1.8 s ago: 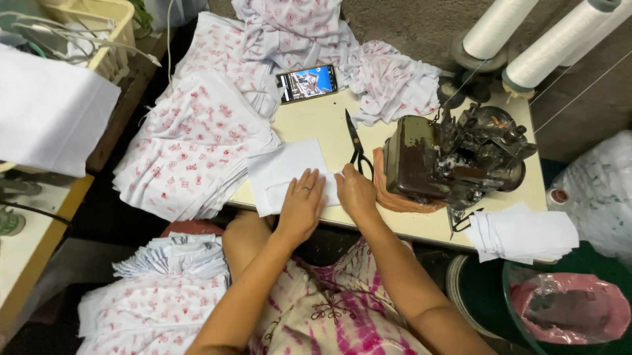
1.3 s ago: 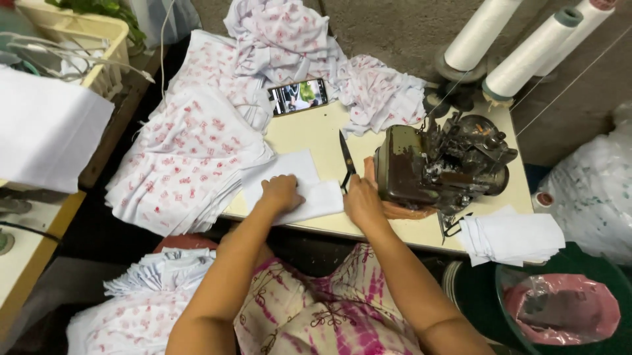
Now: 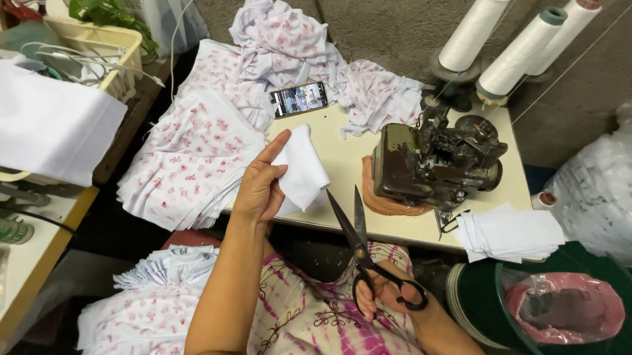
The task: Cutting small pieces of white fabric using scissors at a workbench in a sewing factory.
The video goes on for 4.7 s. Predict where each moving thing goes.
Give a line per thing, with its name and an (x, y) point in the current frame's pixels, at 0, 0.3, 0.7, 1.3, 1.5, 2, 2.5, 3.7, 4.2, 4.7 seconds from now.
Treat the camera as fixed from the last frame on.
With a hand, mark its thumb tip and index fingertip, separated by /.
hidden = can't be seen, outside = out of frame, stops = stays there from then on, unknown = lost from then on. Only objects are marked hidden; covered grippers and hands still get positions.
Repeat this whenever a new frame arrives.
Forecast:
black tailor's scissors: (361, 255) (358, 244) (353, 235) (353, 234) (353, 236) (351, 248) (359, 254) (381, 232) (343, 189) (333, 173)
white fabric piece: (301, 170) (308, 172) (294, 166) (304, 167) (301, 169) (298, 178) (307, 166) (346, 208) (305, 224) (333, 257)
left hand: (287, 168)/(288, 135) (303, 182)/(293, 140) (301, 192)/(269, 139) (314, 204)/(286, 141) (305, 194)/(278, 143) (272, 181)/(265, 166) (306, 191)/(278, 142) (341, 227)/(328, 179) (303, 243)/(302, 210) (322, 261)/(339, 238)
right hand: (411, 288)/(370, 299) (406, 274)/(365, 288) (393, 260)/(371, 281) (401, 263)/(363, 278) (380, 273)/(369, 281) (376, 290)/(363, 288) (385, 291)/(366, 281) (371, 270)/(366, 276) (333, 224)/(354, 229) (327, 192)/(334, 197)

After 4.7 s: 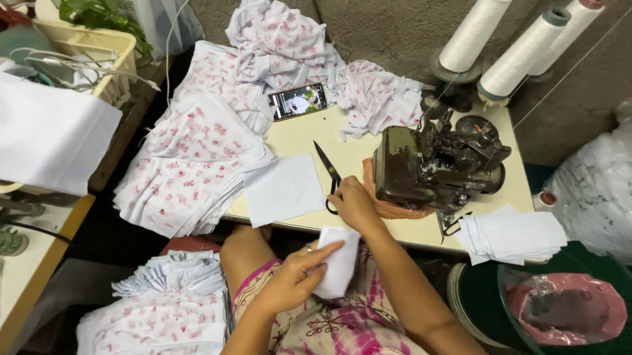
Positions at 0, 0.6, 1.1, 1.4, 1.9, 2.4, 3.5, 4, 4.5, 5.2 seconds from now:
white fabric piece: (336, 261) (464, 267) (519, 229) (515, 222) (518, 231) stops
white fabric piece: (283, 187) (283, 187) (283, 187) (283, 187) (283, 187) (282, 186) (297, 199) stops
left hand: (325, 265)/(342, 242) (423, 277)/(428, 272) (498, 225)/(478, 216) (482, 220)/(476, 210) (307, 201)/(300, 185) (283, 222)/(287, 197) (268, 194)/(260, 196) (263, 200)/(259, 197) (259, 196)/(256, 201) (302, 205)/(293, 186)
right hand: (328, 194)/(335, 199) (498, 244)/(499, 238) (557, 222)/(560, 226) (551, 216)/(559, 218) (375, 233)/(376, 221) (302, 210)/(323, 176) (324, 195)/(329, 189) (325, 193)/(330, 186) (325, 191)/(331, 185) (298, 225)/(307, 194)

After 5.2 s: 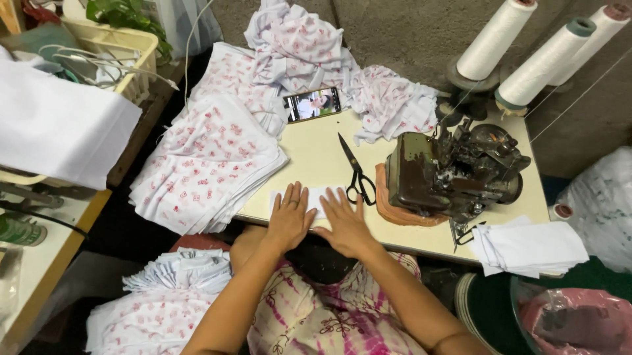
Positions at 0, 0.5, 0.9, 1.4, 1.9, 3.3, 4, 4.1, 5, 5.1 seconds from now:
black tailor's scissors: (355, 168) (357, 186) (360, 238) (360, 249) (351, 239) (343, 259) (348, 252) (348, 251) (355, 221) (349, 209)
white fabric piece: (311, 202) (307, 210) (296, 187) (293, 165) (300, 182) (300, 204) (306, 208) (306, 209) (322, 230) (310, 233)
left hand: (315, 210)/(306, 191) (301, 224)/(302, 211) (289, 183)/(287, 155) (296, 179)/(276, 138) (309, 203)/(283, 153) (280, 217)/(272, 178) (300, 222)/(277, 180) (302, 223)/(278, 180) (317, 242)/(301, 202) (305, 248)/(292, 210)
right hand: (312, 230)/(321, 199) (353, 221)/(365, 205) (363, 247)/(360, 251) (407, 272)/(370, 292) (400, 258)/(361, 284) (372, 298)/(360, 301) (367, 293)/(355, 298) (369, 293)/(357, 298) (373, 262)/(360, 275) (353, 238)/(356, 256)

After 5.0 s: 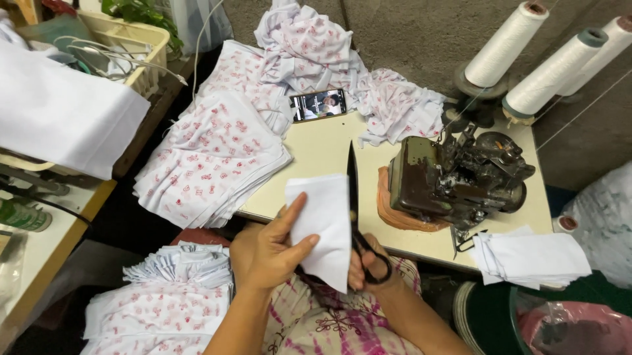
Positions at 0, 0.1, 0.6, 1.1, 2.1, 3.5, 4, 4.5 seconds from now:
black tailor's scissors: (354, 219) (349, 207) (356, 172) (374, 145) stops
white fabric piece: (321, 227) (309, 229) (286, 255) (290, 259) (526, 258) (527, 248) stops
left hand: (315, 238)/(302, 197) (304, 243)/(292, 205) (284, 265)/(279, 235) (290, 267)/(288, 238) (492, 249)/(494, 245) (290, 208)/(268, 196) (282, 205)/(262, 194) (240, 174)/(240, 155)
right hand: (370, 260)/(356, 272) (351, 235)/(353, 253) (346, 182)/(350, 191) (357, 148)/(355, 152) (579, 251)/(588, 247) (459, 264)/(449, 263) (457, 260)/(445, 268) (447, 298)/(430, 299)

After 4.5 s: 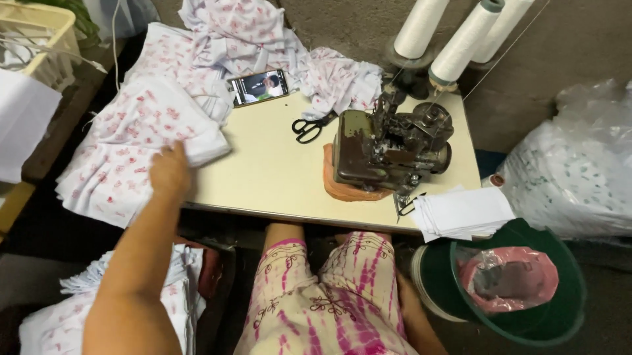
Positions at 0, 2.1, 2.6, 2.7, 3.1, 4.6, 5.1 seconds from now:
flat stack of pink-printed fabric: (140, 150) (255, 176) stops
smartphone: (258, 88) (258, 88) (258, 88) (258, 88) (258, 88) (260, 88) (263, 74)

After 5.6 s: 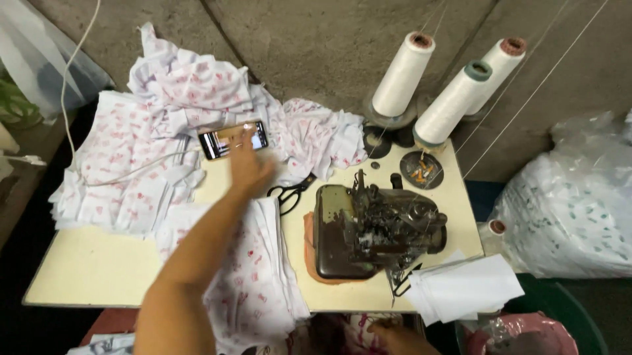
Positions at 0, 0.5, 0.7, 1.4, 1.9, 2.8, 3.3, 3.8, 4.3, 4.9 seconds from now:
crumpled bunch of pink-printed fabric: (318, 136) (325, 138) (317, 136) (207, 163) (167, 207) stops
small white fabric scrap: hidden hidden hidden (335, 155) (335, 155) (334, 152) (316, 163) outside outside (516, 344)
left hand: (271, 162)/(252, 130) (331, 153)/(324, 127) (315, 138)/(310, 117) (194, 158)/(194, 129) (206, 206)/(207, 183) (317, 154)/(329, 137) (312, 166)/(310, 160) outside (309, 306)/(309, 301) (267, 262)/(246, 240)
right hand: outside/(365, 333) (387, 346)/(381, 322) (385, 350)/(379, 326) outside/(372, 347) outside/(366, 343) outside/(365, 341) (370, 352)/(360, 329) (390, 314)/(337, 309) (446, 338)/(442, 329) (531, 341)/(540, 324)

